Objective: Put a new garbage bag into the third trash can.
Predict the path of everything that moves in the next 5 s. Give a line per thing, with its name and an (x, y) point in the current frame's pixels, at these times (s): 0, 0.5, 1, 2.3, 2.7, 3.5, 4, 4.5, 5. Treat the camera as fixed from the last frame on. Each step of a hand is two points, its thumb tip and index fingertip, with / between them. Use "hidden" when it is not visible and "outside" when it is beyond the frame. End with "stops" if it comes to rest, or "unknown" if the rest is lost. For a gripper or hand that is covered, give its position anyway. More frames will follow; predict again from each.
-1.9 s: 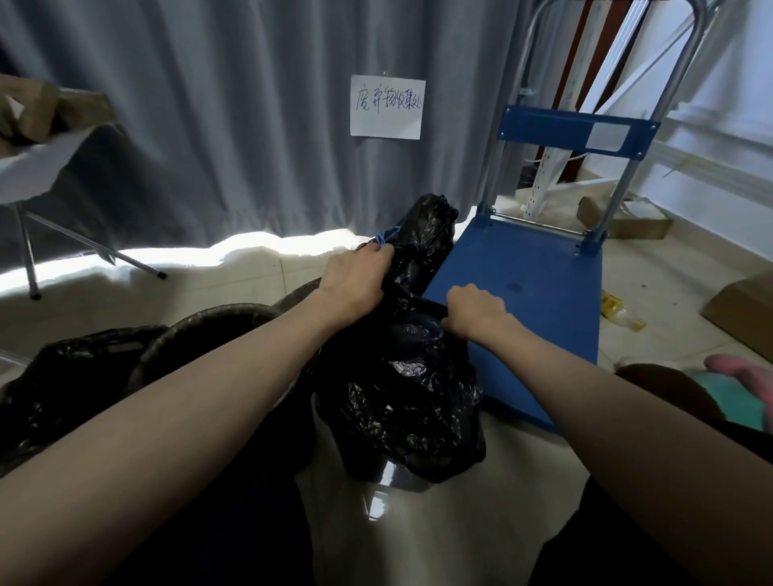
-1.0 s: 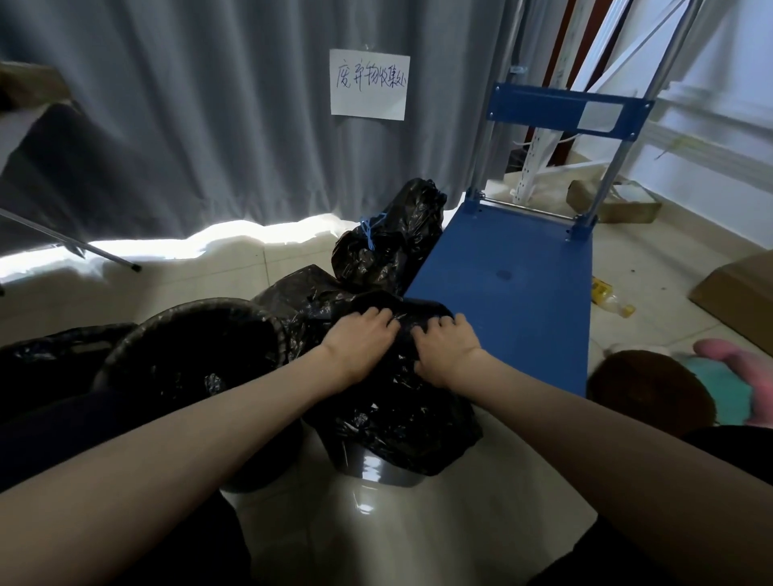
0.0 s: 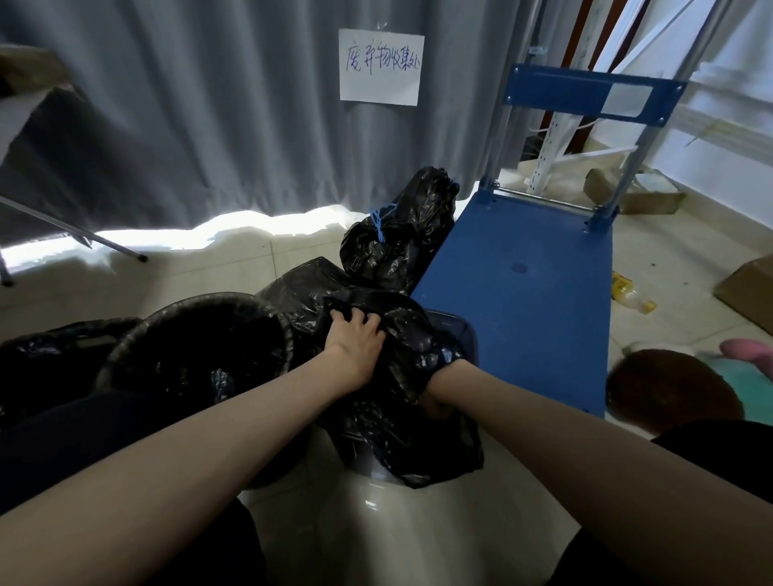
black plastic garbage bag: (396, 387) (404, 386) (398, 390) (409, 385) (409, 376) (408, 379) (420, 378) (416, 370) (426, 389)
left hand: (369, 359)/(378, 321) (376, 326)/(381, 311) (379, 308)/(385, 288) (396, 328)/(407, 288) (401, 321)/(389, 294) (410, 354)/(411, 353) (413, 375)/(379, 379) (399, 354)/(363, 366) (443, 388)/(440, 379)
right hand: (433, 407)/(436, 401) (426, 345)/(428, 328) (400, 364)/(399, 354) (468, 318)/(465, 306) (476, 317)/(487, 327) (456, 360)/(444, 378) (449, 375)/(498, 389) (498, 373)/(504, 369) (501, 384)/(504, 374)

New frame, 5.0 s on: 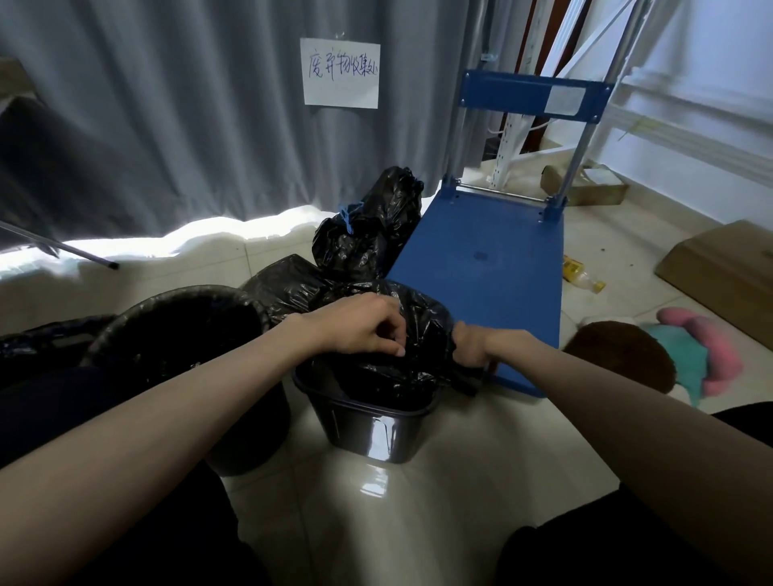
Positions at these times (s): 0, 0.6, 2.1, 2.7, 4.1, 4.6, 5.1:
black plastic garbage bag: (393, 359) (393, 355) (373, 359) (367, 357) (374, 363) stops
gray rectangular trash can: (371, 414) (371, 414) (367, 441) (369, 440) (378, 435) stops
left hand: (405, 352)/(402, 345) (389, 346)/(388, 349) (345, 385)/(328, 389) (321, 360)/(317, 346) (333, 396)/(344, 357) (346, 401)/(336, 370) (356, 379)/(371, 357)
right hand: (460, 351)/(463, 344) (403, 334)/(429, 347) (395, 385)/(398, 385) (404, 426)/(406, 408) (396, 379)/(410, 375) (396, 383)/(391, 348) (395, 395)/(386, 367)

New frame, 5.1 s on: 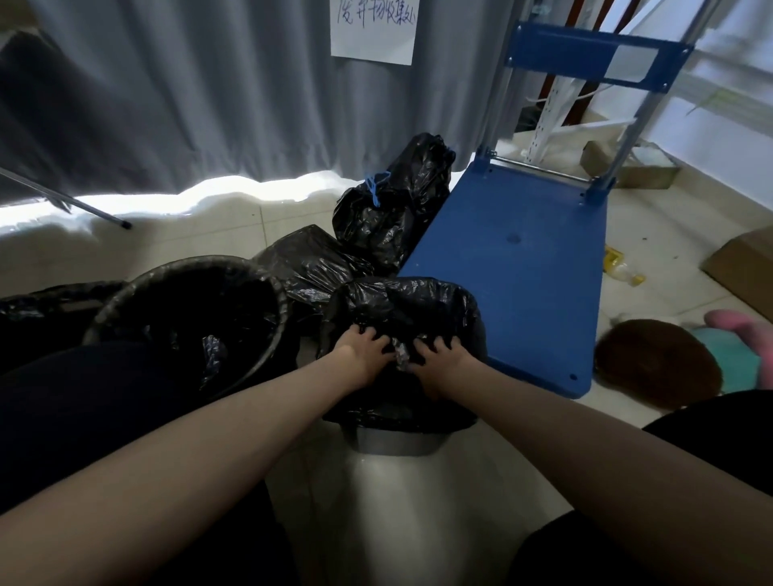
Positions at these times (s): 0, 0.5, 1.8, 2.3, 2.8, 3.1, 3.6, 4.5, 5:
black plastic garbage bag: (402, 348) (402, 356) (411, 352) (404, 359) (405, 347) (407, 348) (404, 353) (410, 354) (379, 353)
gray rectangular trash can: (401, 429) (401, 429) (399, 432) (402, 438) (401, 440) (405, 435) (404, 430) (405, 429) (379, 428)
left hand: (376, 367)/(393, 344) (386, 361)/(388, 344) (418, 382)/(400, 387) (434, 411)/(391, 432) (404, 430)/(409, 418) (407, 418)/(412, 396) (356, 405)/(371, 393) (384, 385)/(351, 319) (311, 356)/(306, 304)
right hand: (417, 388)/(408, 355) (408, 352)/(404, 324) (430, 389)/(442, 381) (459, 375)/(460, 380) (439, 389)/(454, 377) (440, 386)/(455, 380) (440, 400)/(458, 392) (486, 350)/(480, 327) (463, 344)/(455, 350)

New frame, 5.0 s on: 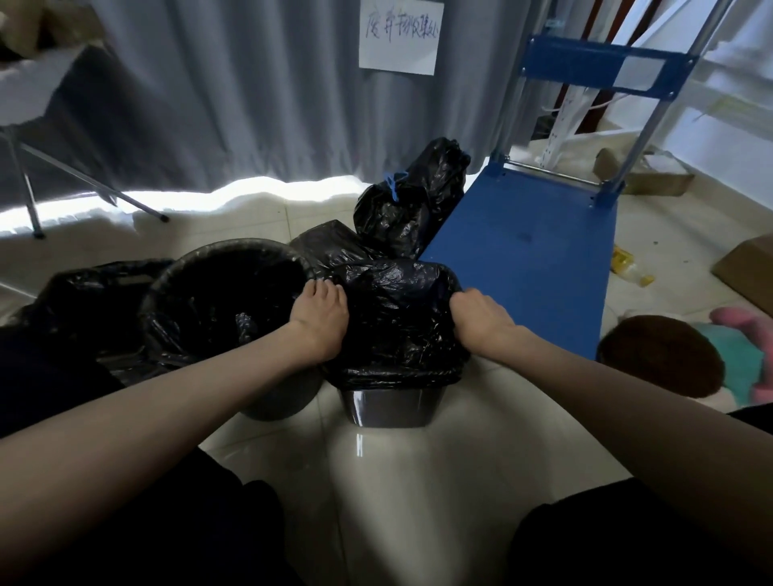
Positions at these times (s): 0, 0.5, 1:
black plastic garbage bag: (396, 324) (337, 307) (326, 305)
gray rectangular trash can: (394, 394) (341, 379) (329, 370)
left hand: (336, 325)/(332, 280) (279, 309)/(280, 267) (289, 299)/(280, 257)
right hand: (472, 318)/(464, 322) (412, 300)/(401, 304) (370, 282)/(373, 260)

